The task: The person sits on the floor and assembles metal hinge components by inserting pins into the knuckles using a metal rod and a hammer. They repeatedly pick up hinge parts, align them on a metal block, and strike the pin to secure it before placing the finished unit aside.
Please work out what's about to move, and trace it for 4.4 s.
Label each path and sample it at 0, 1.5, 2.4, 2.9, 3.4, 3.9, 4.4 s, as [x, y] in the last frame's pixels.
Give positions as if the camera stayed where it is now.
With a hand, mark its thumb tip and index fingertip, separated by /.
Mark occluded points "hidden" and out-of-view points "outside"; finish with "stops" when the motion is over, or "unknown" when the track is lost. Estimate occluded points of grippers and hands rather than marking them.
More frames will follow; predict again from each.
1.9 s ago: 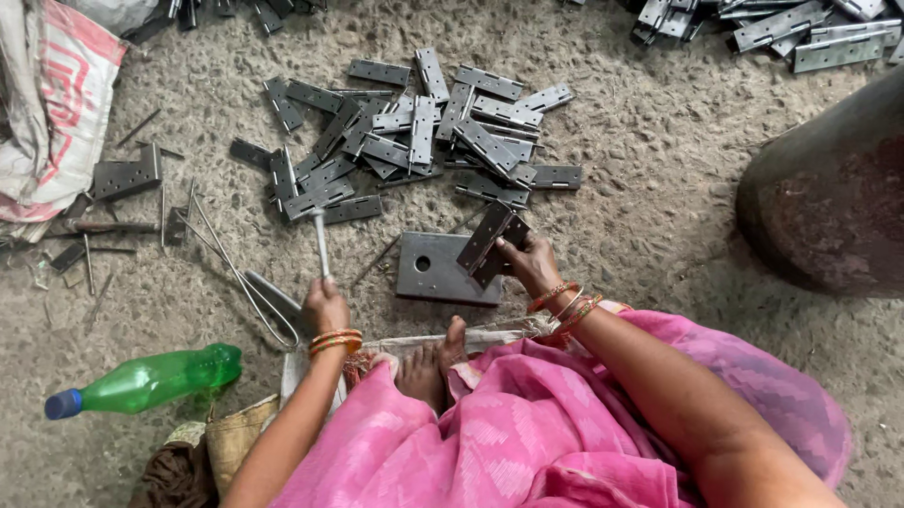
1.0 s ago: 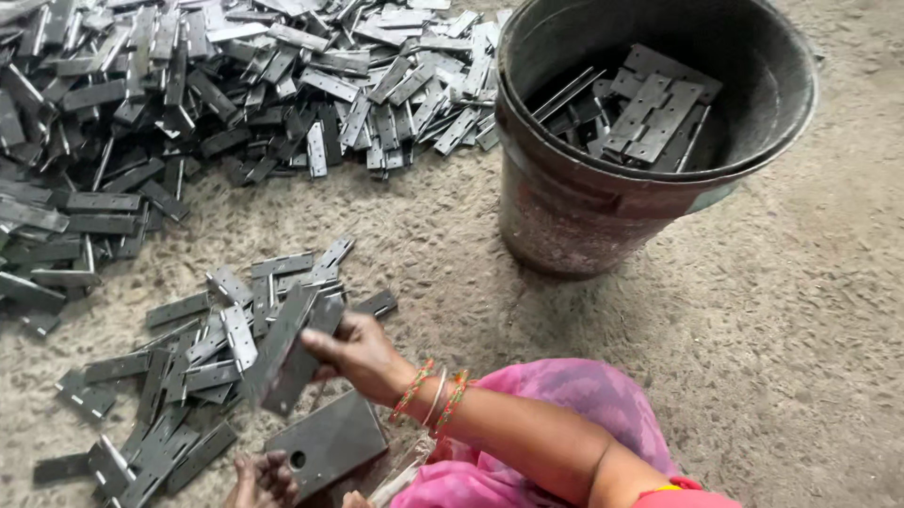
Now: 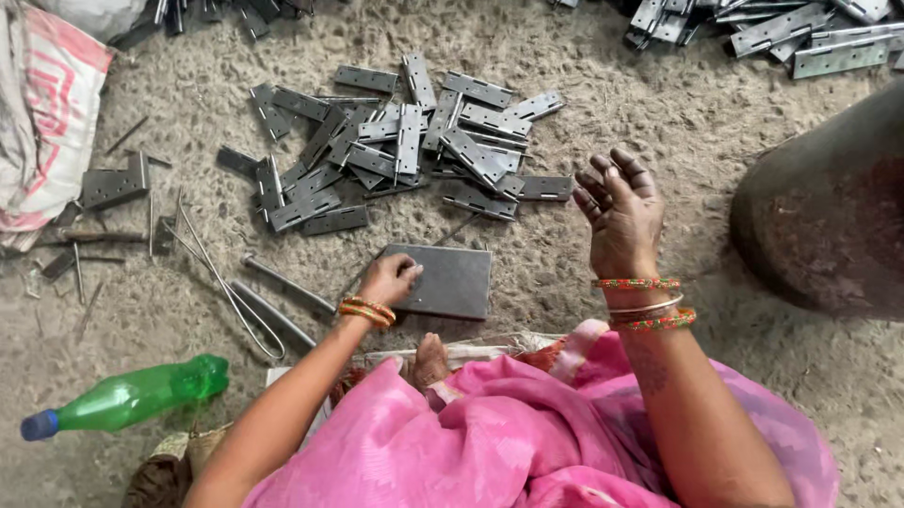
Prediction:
steel butt hinge: [475, 158] [416, 185] [505, 243] [506, 222] [461, 262] [454, 255] [452, 265]
left hand: [420, 266]/[415, 268] [398, 196]/[401, 185] [483, 277]/[479, 242] [501, 262]/[485, 250] [455, 302]/[417, 253] [349, 283]/[342, 287] [337, 285]/[329, 298]
right hand: [612, 171]/[613, 153] [521, 224]/[519, 209] [497, 250]/[489, 257] [507, 226]/[492, 235] [470, 253]/[474, 269] [465, 261]/[465, 240] [514, 259]/[512, 248]

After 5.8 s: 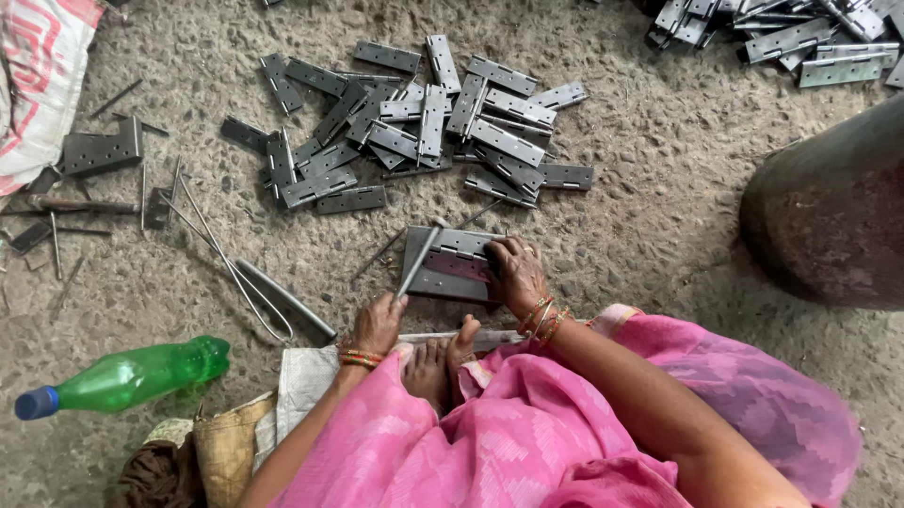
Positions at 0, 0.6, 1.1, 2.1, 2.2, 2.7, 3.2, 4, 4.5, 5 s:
long steel bolt used as a hammer: [417, 265] [450, 278] [441, 271] [403, 278] [401, 278] [402, 272] [394, 251] [466, 222] [472, 226] [342, 225]
steel butt hinge: [463, 255] [504, 255] [505, 255] [490, 236] [494, 240] [497, 232] [482, 229] [479, 233] [480, 239] [468, 247]
left hand: [404, 290]/[399, 302] [427, 295]/[416, 293] [424, 287]/[420, 284] [396, 298]/[389, 283] [398, 296]/[390, 282] [403, 264]/[395, 257] [380, 272]/[374, 277] [439, 246]/[437, 238] [444, 256]/[438, 233] [342, 244]/[343, 252]
right hand: [484, 269]/[488, 240] [513, 277]/[530, 264] [511, 274]/[530, 265] [505, 246]/[508, 239] [498, 240]/[501, 232] [496, 226]/[501, 209] [482, 230]/[481, 206] [478, 231]/[474, 210] [480, 237]/[474, 221] [470, 242]/[468, 224]

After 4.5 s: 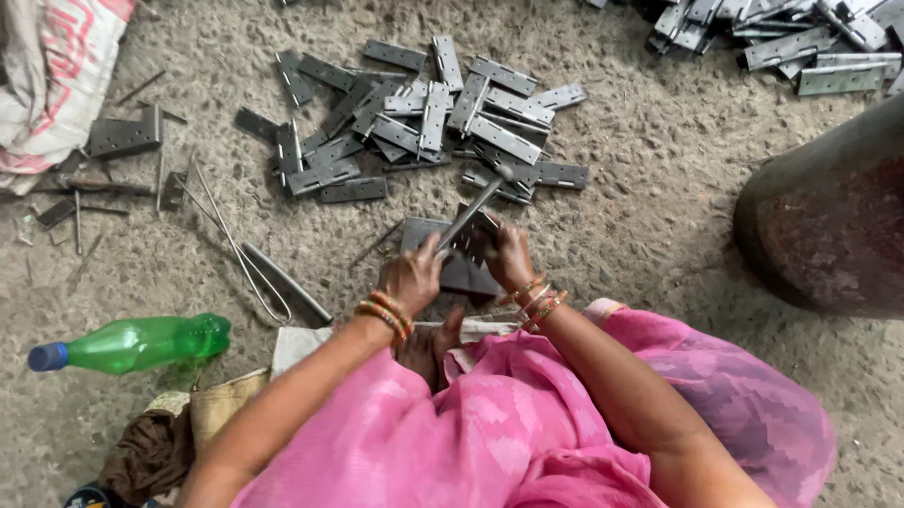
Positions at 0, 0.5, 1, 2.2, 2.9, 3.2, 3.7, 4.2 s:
long steel bolt used as a hammer: [465, 217] [343, 216] [331, 233] stops
steel butt hinge: [476, 233] [465, 241] [703, 57] hidden hidden hidden hidden hidden
steel butt hinge: [507, 165] [507, 165] [507, 165] [507, 165] [507, 165] [510, 176] [519, 178] [504, 184]
left hand: [438, 246]/[433, 223] [344, 234]/[345, 243] [347, 247]/[337, 250] [399, 208]/[399, 196] [478, 188]/[497, 175] [483, 189]/[510, 179] [510, 205]/[527, 193] [488, 215]/[498, 210]
right hand: [477, 232]/[472, 216] [467, 237]/[466, 219] [751, 92]/[726, 92] [581, 210]/[584, 198] [557, 223]/[558, 209] [551, 229]/[552, 214] [548, 232]/[547, 217] [541, 230]/[541, 216]

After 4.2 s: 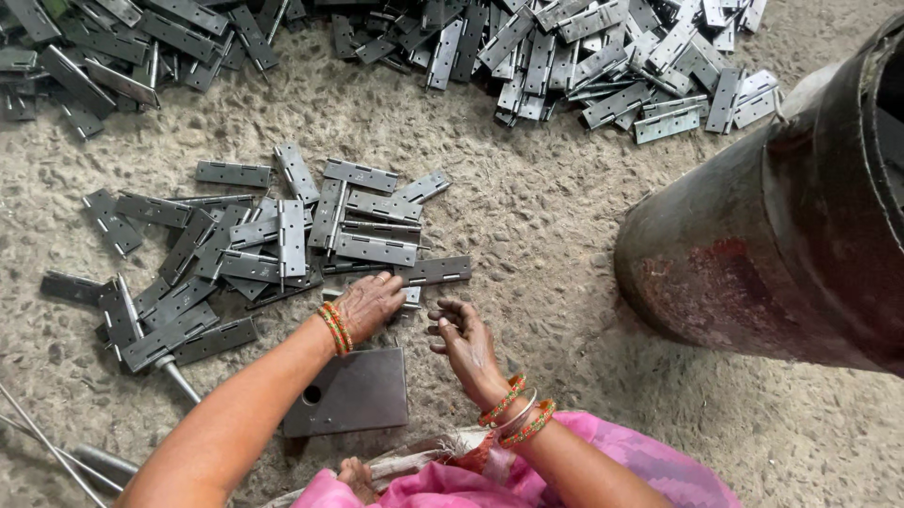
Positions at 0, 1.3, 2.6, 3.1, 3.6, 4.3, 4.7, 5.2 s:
long steel bolt used as a hammer: [186, 389] [186, 389] [186, 389] [186, 389] [186, 389] [195, 405] [65, 399] [308, 386]
steel butt hinge: [387, 292] [316, 379] [373, 384] [386, 362] [360, 372] [349, 410] [352, 404] [357, 398]
left hand: [387, 310]/[396, 301] [316, 372]/[311, 346] [359, 369]/[372, 368] [401, 334]/[400, 302] [304, 354]/[280, 342] [228, 401]/[220, 410] [134, 455]/[147, 440] [293, 422]/[289, 405]
right hand: [442, 320]/[440, 302] [422, 339]/[418, 321] [401, 364]/[393, 339] [419, 354]/[414, 301] [399, 340]/[392, 326] [375, 380]/[354, 365] [372, 375]/[354, 360] [386, 368]/[360, 350]

